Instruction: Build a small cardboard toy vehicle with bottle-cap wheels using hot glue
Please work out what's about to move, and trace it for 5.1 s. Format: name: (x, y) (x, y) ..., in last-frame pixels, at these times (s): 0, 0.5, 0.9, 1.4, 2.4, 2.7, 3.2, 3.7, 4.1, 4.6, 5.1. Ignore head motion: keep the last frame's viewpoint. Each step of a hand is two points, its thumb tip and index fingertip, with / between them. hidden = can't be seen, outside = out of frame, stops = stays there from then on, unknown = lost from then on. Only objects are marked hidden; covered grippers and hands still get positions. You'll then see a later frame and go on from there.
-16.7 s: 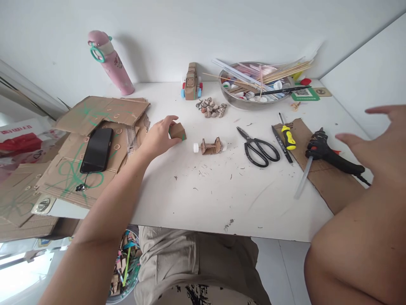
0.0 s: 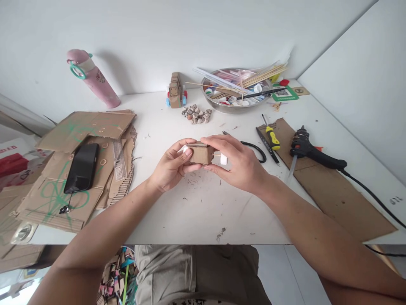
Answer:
cardboard chassis with white bottle-cap wheels: (203, 156) (203, 157) (203, 157) (201, 155) (200, 149) (199, 148) (202, 151) (205, 155) (203, 155) (201, 163) (203, 160)
small folded cardboard piece with green marks: (200, 149) (200, 149) (199, 149) (197, 147) (196, 143) (195, 143) (198, 144) (202, 147) (201, 149) (209, 162) (212, 155)
left hand: (195, 150)/(194, 142) (196, 153)/(195, 146) (198, 154)/(194, 147) (197, 152)/(193, 147) (192, 148)/(191, 142) (192, 147)/(188, 138) (195, 150)/(189, 145) (195, 158)/(191, 149) (197, 161)/(193, 155) (201, 176)/(203, 175) (203, 177)/(208, 165)
right hand: (203, 163)/(195, 142) (204, 164)/(200, 150) (205, 165)/(201, 146) (208, 162)/(198, 155) (208, 154)/(206, 156) (207, 155)/(208, 156) (210, 157)/(213, 155) (202, 166)/(208, 139) (201, 164)/(210, 152) (216, 150)/(205, 151) (211, 167)/(208, 154)

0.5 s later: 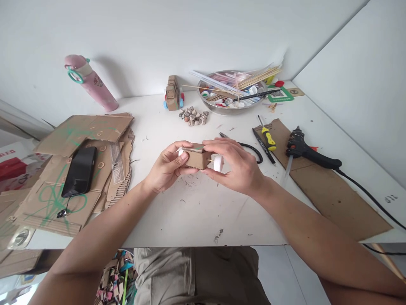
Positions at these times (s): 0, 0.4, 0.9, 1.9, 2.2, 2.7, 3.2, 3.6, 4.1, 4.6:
cardboard chassis with white bottle-cap wheels: (199, 159) (199, 159) (197, 157) (196, 151) (195, 150) (197, 153) (201, 157) (199, 157) (197, 165) (199, 162)
small folded cardboard piece with green marks: (195, 151) (195, 151) (193, 149) (192, 145) (191, 145) (194, 146) (197, 149) (196, 151) (205, 164) (208, 157)
left hand: (191, 155)/(191, 148) (194, 156)/(191, 149) (194, 154)/(190, 149) (189, 150)/(187, 144) (188, 149)/(185, 140) (191, 152)/(186, 147) (190, 160)/(187, 151) (192, 163)/(189, 157) (197, 177)/(199, 177) (200, 178)/(204, 167)
right hand: (201, 166)/(196, 152) (202, 166)/(196, 148) (204, 163)/(194, 157) (204, 155)/(202, 158) (202, 157)/(203, 158) (206, 159)/(208, 157) (197, 168)/(204, 141) (197, 166)/(205, 154) (210, 152)/(201, 153) (206, 168)/(203, 156)

